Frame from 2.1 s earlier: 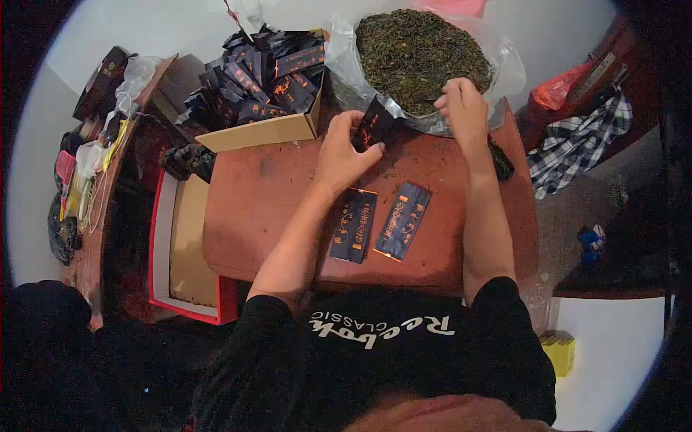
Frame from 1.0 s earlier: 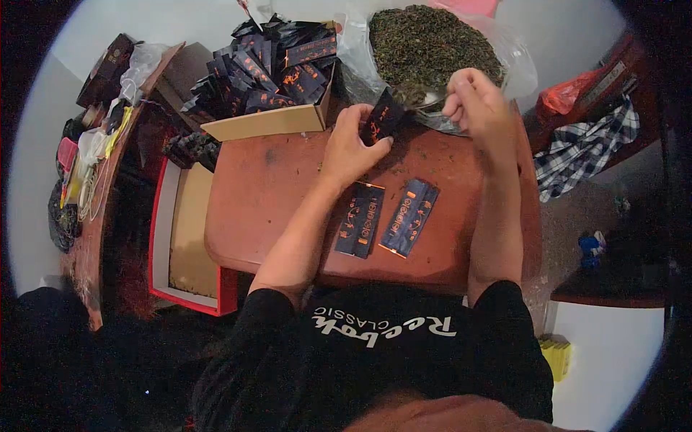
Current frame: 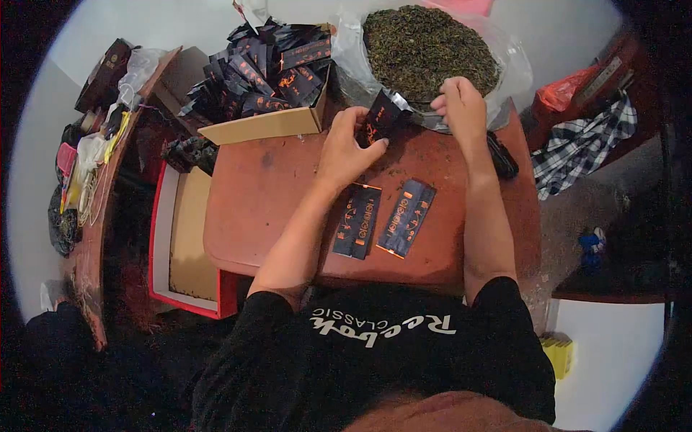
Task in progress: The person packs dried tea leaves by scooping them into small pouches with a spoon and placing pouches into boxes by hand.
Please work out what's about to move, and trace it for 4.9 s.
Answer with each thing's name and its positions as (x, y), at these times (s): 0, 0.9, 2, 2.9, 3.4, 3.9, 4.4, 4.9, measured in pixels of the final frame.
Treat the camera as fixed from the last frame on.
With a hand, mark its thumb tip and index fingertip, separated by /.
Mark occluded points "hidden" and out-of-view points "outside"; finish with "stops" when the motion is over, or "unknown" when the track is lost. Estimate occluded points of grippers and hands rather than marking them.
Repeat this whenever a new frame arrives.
metal spoon: (430, 111) (447, 84) (467, 117) (471, 134) (461, 133) (462, 136) (460, 136) (456, 148)
black tea pouch with orange print: (382, 119) (382, 118) (293, 135) (190, 168) (194, 165) (194, 163) hidden hidden
left hand: (382, 142)/(366, 114) (382, 142)/(364, 112) (298, 163)/(276, 131) (199, 174)/(184, 172) (200, 171)/(182, 164) (201, 168)/(187, 159) (190, 164)/(177, 156) (343, 230)/(370, 210)
right hand: (447, 81)/(441, 88) (469, 70)/(459, 78) (497, 117)/(489, 122) (498, 137)/(492, 141) (487, 137)/(484, 140) (487, 137)/(481, 138) (487, 140)/(480, 141) (476, 152)/(469, 151)

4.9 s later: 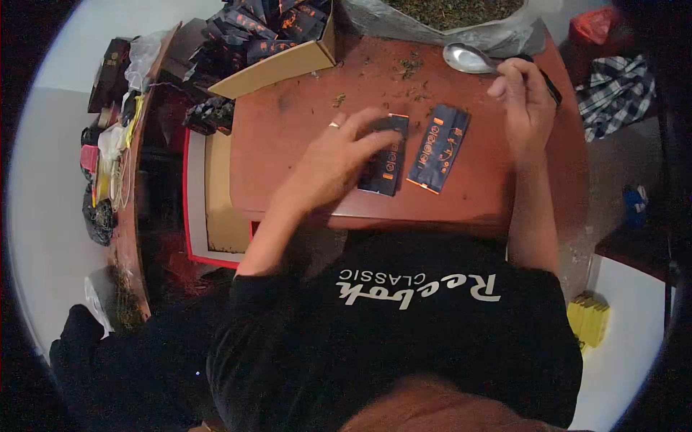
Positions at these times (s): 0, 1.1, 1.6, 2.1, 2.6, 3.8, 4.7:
metal spoon: (484, 64) (490, 69) (468, 82) (472, 80) (469, 80) (461, 82) (460, 73)
black tea pouch with orange print: (384, 157) (410, 73) (423, 82) (428, 81) (428, 82) (426, 83) (423, 76)
left hand: (367, 163)/(394, 138) (419, 94)/(392, 58) (419, 101)/(400, 61) (427, 111)/(412, 64) (419, 108)/(411, 63) (423, 101)/(408, 64) (424, 99)/(406, 62)
right hand: (508, 68)/(500, 67) (527, 79)/(512, 78) (491, 80)/(481, 81) (490, 75)/(478, 77) (485, 77)/(476, 78) stops

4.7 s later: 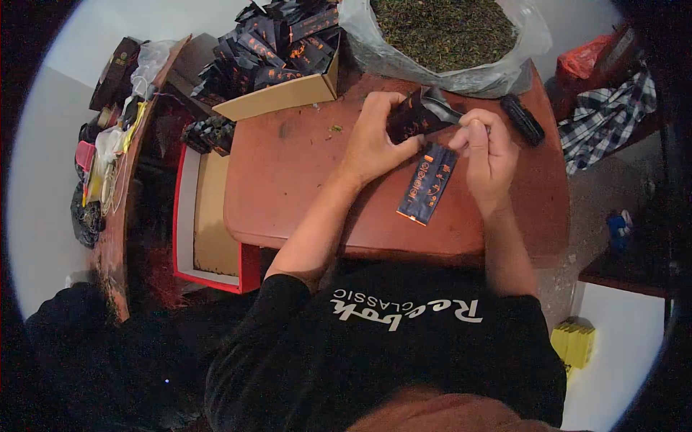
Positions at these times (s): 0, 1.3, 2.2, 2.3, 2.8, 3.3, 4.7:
metal spoon: (452, 114) (491, 46) (469, 50) (466, 61) (474, 42) (460, 46) (446, 55)
black tea pouch with orange print: (417, 116) (397, 101) (399, 82) (403, 81) (403, 80) (395, 79) (389, 80)
left hand: (417, 137)/(403, 102) (398, 122)/(384, 93) (408, 107)/(393, 79) (412, 103)/(396, 77) (412, 102)/(394, 77) (404, 100)/(383, 75) (397, 99)/(378, 78)
right hand: (475, 121)/(462, 118) (510, 38)/(503, 38) (487, 39)/(475, 39) (482, 39)/(472, 39) (495, 31)/(482, 32) (481, 26)/(467, 33) (462, 37)/(451, 42)

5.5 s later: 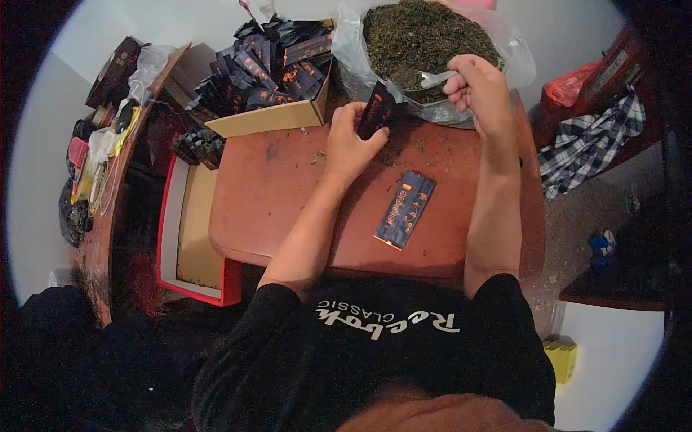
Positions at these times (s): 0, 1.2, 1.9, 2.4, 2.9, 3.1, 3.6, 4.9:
metal spoon: (439, 78) (436, 81) (447, 76) (436, 79) (407, 93) hidden hidden (423, 87)
right hand: (461, 61)/(446, 66) (453, 69)/(445, 72) (467, 66)/(456, 67) (457, 63)/(444, 66) (418, 77)/(412, 83) (396, 90)/(395, 93) (402, 92)/(397, 90) (444, 66)/(435, 74)

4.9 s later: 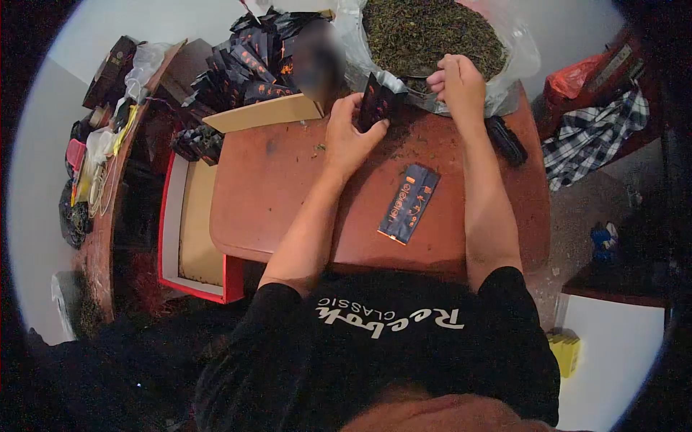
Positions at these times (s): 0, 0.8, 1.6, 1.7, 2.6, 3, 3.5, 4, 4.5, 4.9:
metal spoon: (426, 78) (436, 67) (425, 68) (428, 77) (474, 95) (467, 98) (463, 103) (464, 106) (456, 106) (458, 105)
black tea pouch with orange print: (377, 104) (376, 103) (367, 100) (340, 109) (188, 161) (195, 151) stops
left hand: (384, 122)/(364, 98) (383, 124)/(363, 99) (371, 126)/(351, 99) (348, 134)/(326, 105) (199, 166)/(191, 166) (201, 158)/(187, 156) (203, 154)/(186, 158) (198, 155)/(187, 157) (201, 160)/(195, 157) (202, 164)/(197, 162)
right hand: (448, 56)/(438, 64) (463, 47)/(449, 57) (451, 53)/(441, 52) (456, 60)/(447, 60) (502, 91)/(498, 90) (498, 95)/(493, 92) (495, 100)/(489, 98) (494, 103)/(488, 100) (488, 101)/(481, 100) (486, 103)/(480, 99)

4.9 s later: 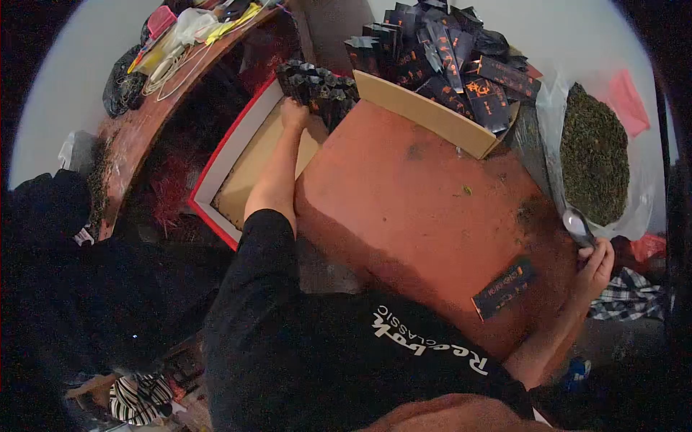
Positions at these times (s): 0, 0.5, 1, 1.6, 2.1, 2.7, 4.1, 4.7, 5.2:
metal spoon: (581, 230) (572, 249) (559, 262) (600, 268) (587, 267) (576, 258) (575, 262) (601, 225) (572, 193)
black tea pouch with orange print: (505, 287) (505, 287) (518, 288) (539, 227) (531, 223) (530, 225) (529, 222) (528, 209) (530, 212)
left hand: (304, 107)/(297, 101) (345, 107)/(343, 87) (508, 322)/(542, 275) (539, 257)/(561, 221) (533, 247)/(552, 215) (530, 249)/(546, 213) (532, 251)/(541, 213) (530, 239)/(537, 200) (533, 239)/(540, 207)
right hand: (600, 246)/(596, 237) (588, 258)/(589, 248) (571, 254)/(569, 250) (615, 277)/(608, 268) (597, 277)/(591, 269) (580, 271)/(577, 264) (592, 273)/(582, 266) (625, 222)/(613, 219) (599, 186)/(586, 183)

